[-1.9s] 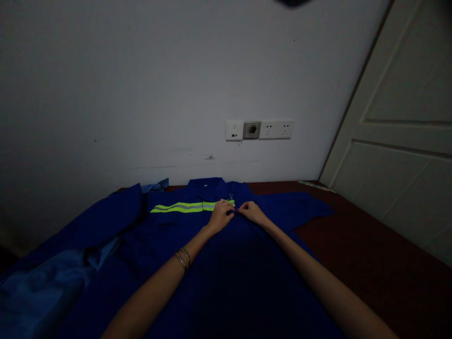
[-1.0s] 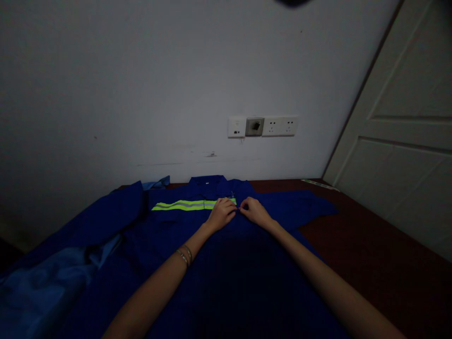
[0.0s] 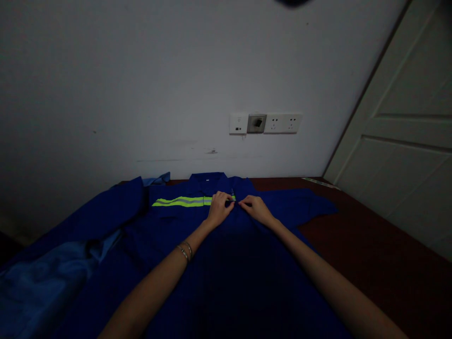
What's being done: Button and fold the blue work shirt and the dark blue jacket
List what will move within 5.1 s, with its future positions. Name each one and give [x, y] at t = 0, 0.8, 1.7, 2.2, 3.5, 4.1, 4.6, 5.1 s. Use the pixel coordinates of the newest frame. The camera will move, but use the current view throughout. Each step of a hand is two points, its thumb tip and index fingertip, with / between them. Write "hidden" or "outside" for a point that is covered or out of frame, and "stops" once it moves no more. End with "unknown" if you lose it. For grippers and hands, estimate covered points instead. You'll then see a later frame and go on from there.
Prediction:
left hand: [234, 203]/[234, 201] [240, 207]/[238, 206] [241, 207]/[240, 208] [240, 207]/[240, 206] [240, 208]/[238, 208] [241, 206]/[241, 205] [240, 208]/[240, 207] [241, 207]/[239, 209]

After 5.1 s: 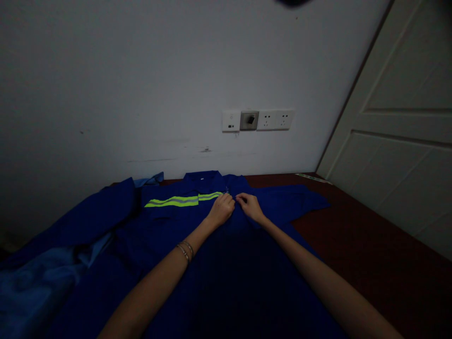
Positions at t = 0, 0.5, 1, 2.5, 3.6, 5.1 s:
left hand: [235, 204]/[233, 207] [234, 204]/[234, 206] [232, 202]/[232, 203] [233, 203]/[232, 205] [236, 203]/[235, 210] [237, 194]/[234, 204]

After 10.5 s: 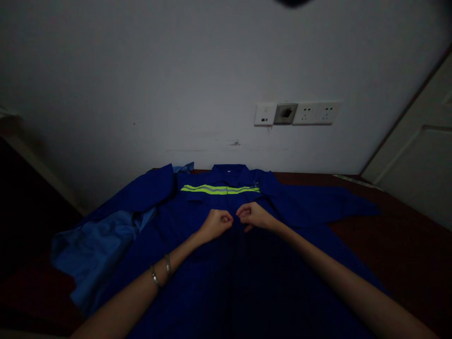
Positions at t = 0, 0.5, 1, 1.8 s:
blue work jacket with reflective stripe: [233, 239] [232, 241] [231, 255] [233, 264]
left hand: [230, 223]/[233, 224] [231, 218]/[229, 224] [221, 270]/[224, 273] [236, 278]/[234, 277]
right hand: [242, 222]/[236, 216] [239, 219]/[238, 215] [245, 267]/[241, 264] [240, 267]/[241, 265]

